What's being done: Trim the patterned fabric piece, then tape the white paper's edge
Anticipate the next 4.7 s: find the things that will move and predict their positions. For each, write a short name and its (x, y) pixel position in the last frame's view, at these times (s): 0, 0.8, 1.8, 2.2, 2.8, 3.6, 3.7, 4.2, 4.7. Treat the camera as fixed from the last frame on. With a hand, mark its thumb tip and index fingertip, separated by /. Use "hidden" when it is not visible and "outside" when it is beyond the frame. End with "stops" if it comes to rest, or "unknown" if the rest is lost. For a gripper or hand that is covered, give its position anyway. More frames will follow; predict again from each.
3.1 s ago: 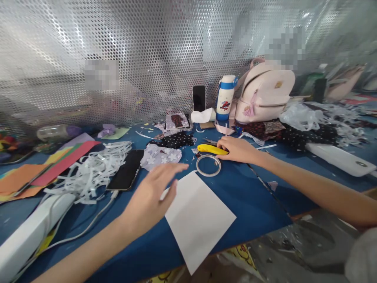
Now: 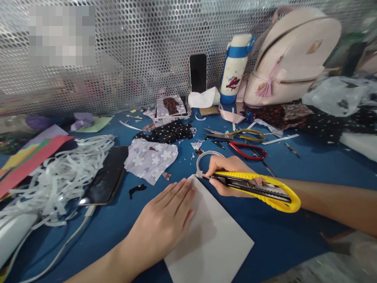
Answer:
yellow utility knife: (252, 186) (244, 214) (247, 193) (242, 197) (236, 209) (241, 143) (237, 143) (210, 134) (212, 137)
left hand: (191, 207)/(197, 190) (192, 207)/(196, 190) (191, 208)/(196, 188) (192, 207)/(195, 189) (191, 206)/(197, 190) (186, 204)/(197, 187) (185, 203)/(197, 187) outside/(231, 251) outside
right hand: (210, 180)/(210, 178) (209, 190)/(210, 192) (209, 183)/(209, 182) (208, 185)/(206, 184) (207, 188)/(215, 196) (222, 136)/(216, 127) (222, 138)/(216, 128) (222, 134)/(222, 128) (219, 186)/(223, 182)

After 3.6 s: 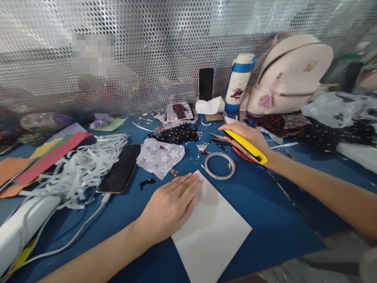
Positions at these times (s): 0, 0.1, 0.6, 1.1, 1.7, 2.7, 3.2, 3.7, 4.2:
yellow utility knife: (243, 145) (240, 146) (215, 137) (216, 140) stops
thin white tape roll: (220, 165) (220, 165) (220, 165) (218, 166) (152, 217) (136, 211) (139, 208) (142, 204) (144, 208)
left hand: (192, 195)/(202, 181) (191, 195)/(202, 181) (212, 262)/(231, 237) outside/(260, 277) outside/(255, 271) outside/(252, 269) outside/(252, 268) outside/(251, 267) outside/(252, 268)
right hand: (226, 139)/(221, 130) (226, 140)/(221, 132) (226, 138)/(226, 132) (222, 182)/(226, 180) (161, 200)/(169, 200) (142, 203)/(150, 201) (146, 203)/(154, 200) (148, 207)/(155, 201) (150, 211)/(158, 201)

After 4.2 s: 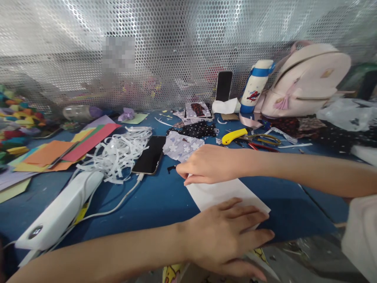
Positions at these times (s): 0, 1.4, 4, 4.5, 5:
thin white tape roll: (191, 174) hidden (239, 156) (240, 157) (242, 156)
left hand: outside/(272, 234) outside/(268, 227) unknown
right hand: (185, 183)/(189, 178) (199, 172)/(201, 167) (230, 162)/(236, 166) (231, 162)/(236, 167) (230, 156)/(243, 160)

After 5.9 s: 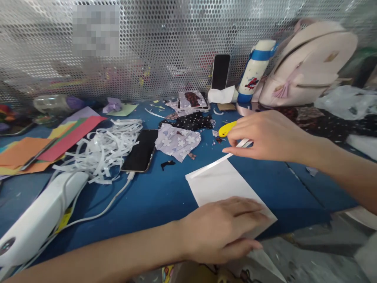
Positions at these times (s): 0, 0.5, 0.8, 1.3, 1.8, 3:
thin white tape roll: (243, 145) (246, 152) (244, 151) (239, 145) (200, 137) (242, 147)
left hand: (266, 251)/(273, 221) (207, 199)/(210, 184) (211, 200)/(209, 176) (211, 203)/(207, 173) (207, 204)/(208, 176) (216, 216)/(205, 182)
right hand: (225, 147)/(240, 147) (233, 156)/(244, 157) (232, 153)/(243, 155) (228, 143)/(243, 149) (179, 135)/(208, 132) (232, 147)/(242, 153)

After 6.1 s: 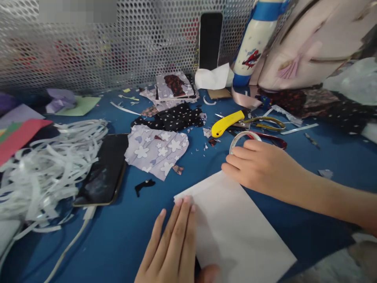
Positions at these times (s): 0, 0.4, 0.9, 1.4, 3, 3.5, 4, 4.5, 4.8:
yellow utility knife: (228, 123) (228, 123) (228, 123) (229, 122) (339, 186) (329, 210) (305, 146) (314, 152) (311, 151)
left hand: (215, 261)/(198, 211) (233, 255)/(215, 204) (249, 221)/(239, 186) (254, 218)/(245, 180) (268, 235)/(239, 189) (263, 233)/(238, 189) (260, 228)/(239, 191) stops
right hand: (233, 160)/(240, 172) (232, 160)/(237, 171) (229, 162)/(237, 157) (241, 121)/(233, 116) (284, 188)/(280, 173) (266, 200)/(268, 191) (264, 167)/(267, 157) (267, 169)/(271, 161) (264, 169)/(264, 172)

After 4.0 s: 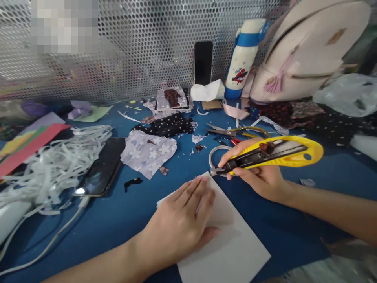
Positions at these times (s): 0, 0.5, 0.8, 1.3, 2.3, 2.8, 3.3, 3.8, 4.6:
yellow utility knife: (270, 153) (276, 159) (274, 158) (288, 158) (230, 134) stops
thin white tape roll: (223, 160) (223, 160) (223, 160) (223, 160) (224, 163) (227, 159) (226, 156) (237, 144) (214, 176)
white paper sheet: (219, 237) (219, 237) (219, 237) (219, 237) (219, 237) (219, 237) (219, 237) (219, 237) (214, 253)
left hand: (222, 226)/(213, 193) (224, 228)/(213, 192) (224, 225)/(214, 192) (223, 226)/(213, 193) (221, 227)/(215, 195) (219, 224)/(215, 194) (222, 230)/(215, 193) (223, 231)/(216, 194) (200, 190)/(188, 185)
right hand: (232, 171)/(231, 161) (233, 172)/(233, 164) (230, 172)/(229, 174) (237, 155)/(233, 143) (216, 181)/(226, 174) (217, 176)/(229, 173) (220, 172)/(229, 173) (233, 157)/(241, 161) (215, 186)/(217, 182)

